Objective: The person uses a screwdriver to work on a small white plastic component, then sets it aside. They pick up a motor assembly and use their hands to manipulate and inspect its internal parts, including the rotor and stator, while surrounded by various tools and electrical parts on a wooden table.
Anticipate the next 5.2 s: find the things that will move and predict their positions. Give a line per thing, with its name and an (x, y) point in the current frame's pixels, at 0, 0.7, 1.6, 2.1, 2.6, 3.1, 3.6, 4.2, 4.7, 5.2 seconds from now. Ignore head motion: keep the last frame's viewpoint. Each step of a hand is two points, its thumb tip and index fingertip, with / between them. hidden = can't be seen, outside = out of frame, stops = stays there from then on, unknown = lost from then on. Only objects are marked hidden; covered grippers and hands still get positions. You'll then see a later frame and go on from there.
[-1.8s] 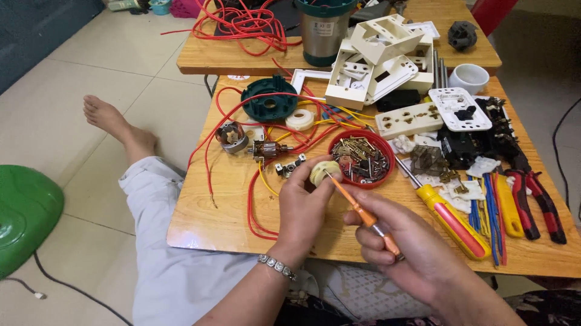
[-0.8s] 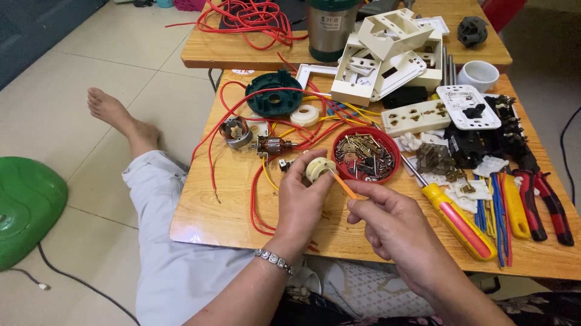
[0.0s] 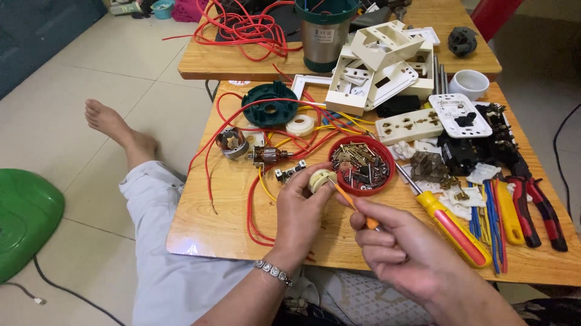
small orange screwdriver: (360, 212) (366, 220) (362, 223) (363, 220) (373, 213) (354, 200) (352, 201) (356, 212) (346, 200) (356, 214)
left hand: (332, 186)/(331, 168) (330, 185)/(332, 166) (333, 190)/(335, 170) (332, 189)/(333, 168) (325, 181)/(313, 153) (327, 182)/(315, 162) (328, 184)/(325, 165) (329, 184)/(328, 163) (329, 187)/(330, 168) (331, 189)/(332, 168)
right hand: (364, 203)/(364, 218) (360, 199)/(345, 196) (361, 208)/(345, 203) (367, 204)/(343, 204) (372, 211)/(360, 200) (356, 211)/(349, 201) (354, 210)/(350, 203) (361, 208)/(344, 204) (356, 208)/(342, 212) (357, 203)/(339, 203)

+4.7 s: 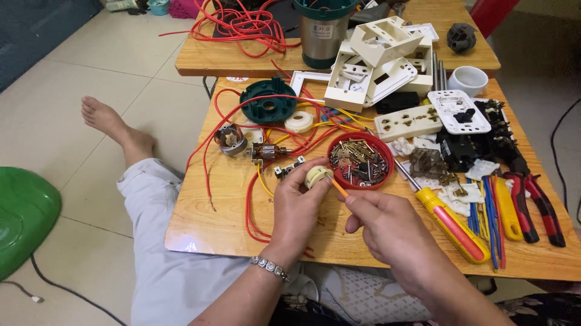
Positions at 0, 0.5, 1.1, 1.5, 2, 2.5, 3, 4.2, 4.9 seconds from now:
small orange screwdriver: (345, 195) (355, 209) (348, 199) (361, 217) (373, 207) (352, 197) (351, 197) (352, 198) (347, 196)
left hand: (328, 182)/(329, 164) (329, 184)/(330, 163) (328, 183)/(329, 164) (327, 183)/(328, 165) (323, 172)/(318, 150) (322, 174)/(320, 154) (327, 182)/(324, 160) (328, 181)/(328, 161) (327, 181)/(329, 164)
right hand: (355, 203)/(341, 207) (356, 198)/(338, 198) (346, 209)/(340, 189) (357, 197)/(353, 207) (371, 200)/(357, 184) (358, 208)/(346, 196) (355, 208)/(348, 195) (353, 209)/(348, 196) (354, 204)/(339, 197)

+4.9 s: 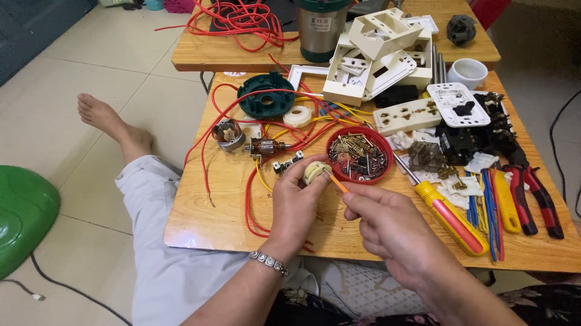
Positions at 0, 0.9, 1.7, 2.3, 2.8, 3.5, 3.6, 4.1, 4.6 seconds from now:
small orange screwdriver: (346, 192) (420, 188) (433, 180) (414, 187) stops
round cream plastic component: (316, 172) (312, 173) (326, 172) (366, 201) (362, 198) (360, 198) (360, 198) (361, 198) (393, 194)
left hand: (326, 177)/(327, 160) (331, 179)/(312, 151) (345, 182)/(324, 157) (374, 217)/(360, 182) (365, 214)/(356, 180) (338, 188)/(337, 170) (328, 181)/(328, 164) (302, 173)/(298, 156) (299, 176)/(296, 159)
right hand: (353, 200)/(338, 193) (407, 213)/(412, 180) (404, 211)/(403, 183) (394, 205)/(390, 187) (393, 205)/(388, 190) (372, 210)/(373, 188) (372, 207)/(375, 186) (354, 217)/(358, 191) (382, 209)/(402, 178)

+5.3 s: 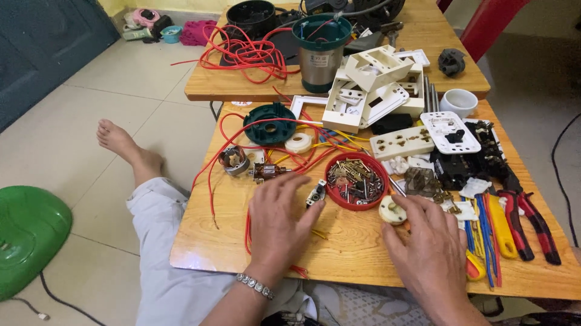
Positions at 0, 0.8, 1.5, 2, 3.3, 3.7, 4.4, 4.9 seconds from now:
metal motor stator with copper coils: (234, 160) (234, 158) (229, 163) (285, 174) (332, 217) stops
copper-wound motor rotor with bracket: (268, 170) (274, 181) (267, 193) stops
white plastic ring cap: (256, 157) (256, 157) (256, 157) (256, 157) (256, 157) (245, 185) (236, 185) (236, 190)
left hand: (322, 205)/(307, 180) (255, 167)/(230, 151) (237, 179)/(232, 166) (284, 192)/(280, 182) (236, 185)/(231, 166) (238, 196)/(236, 193) (220, 174)/(221, 174) (216, 189)/(218, 186)

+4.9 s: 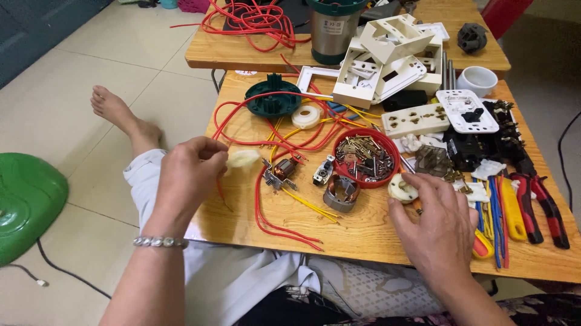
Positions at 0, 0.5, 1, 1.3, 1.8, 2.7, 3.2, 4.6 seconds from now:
metal motor stator with copper coils: (341, 193) (341, 193) (341, 193) (341, 193) (341, 193) (341, 193) (341, 193) (361, 191)
white plastic ring cap: (243, 158) (239, 168) (235, 177) stops
white plastic ring cap: (306, 116) (306, 116) (306, 116) (313, 109) (308, 112) (261, 150) stops
left hand: (221, 158)/(223, 156) (266, 140)/(268, 135) (308, 129)/(306, 104) (307, 131)/(307, 108) (301, 123)/(300, 117) (245, 147)/(236, 148) (315, 171)/(308, 162) (316, 190)/(309, 189)
right hand: (393, 204)/(409, 178) (395, 202)/(411, 176) (394, 201)/(411, 172) (393, 201)/(416, 170) (399, 201)/(419, 170) (399, 202)/(415, 172) (402, 200)/(422, 168) (348, 206)/(371, 180)

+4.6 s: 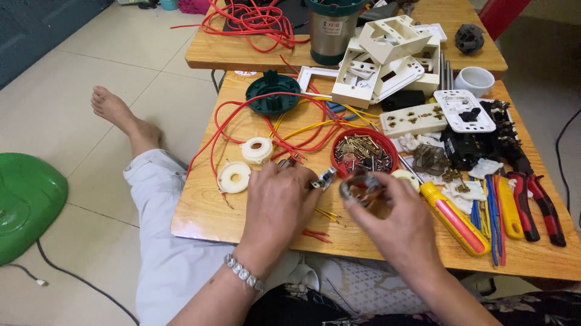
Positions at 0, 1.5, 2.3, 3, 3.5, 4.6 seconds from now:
metal motor stator with copper coils: (361, 190) (348, 197) stops
left hand: (317, 190)/(310, 189) (332, 220)/(327, 210) (331, 215)/(327, 205) (326, 204)/(329, 193) (325, 205)/(329, 192) (352, 228)/(342, 174)
right hand: (348, 206)/(371, 180) (336, 218)/(363, 185) (339, 219)/(364, 182) (343, 221)/(364, 173) (345, 221)/(356, 181) (365, 219)/(362, 204)

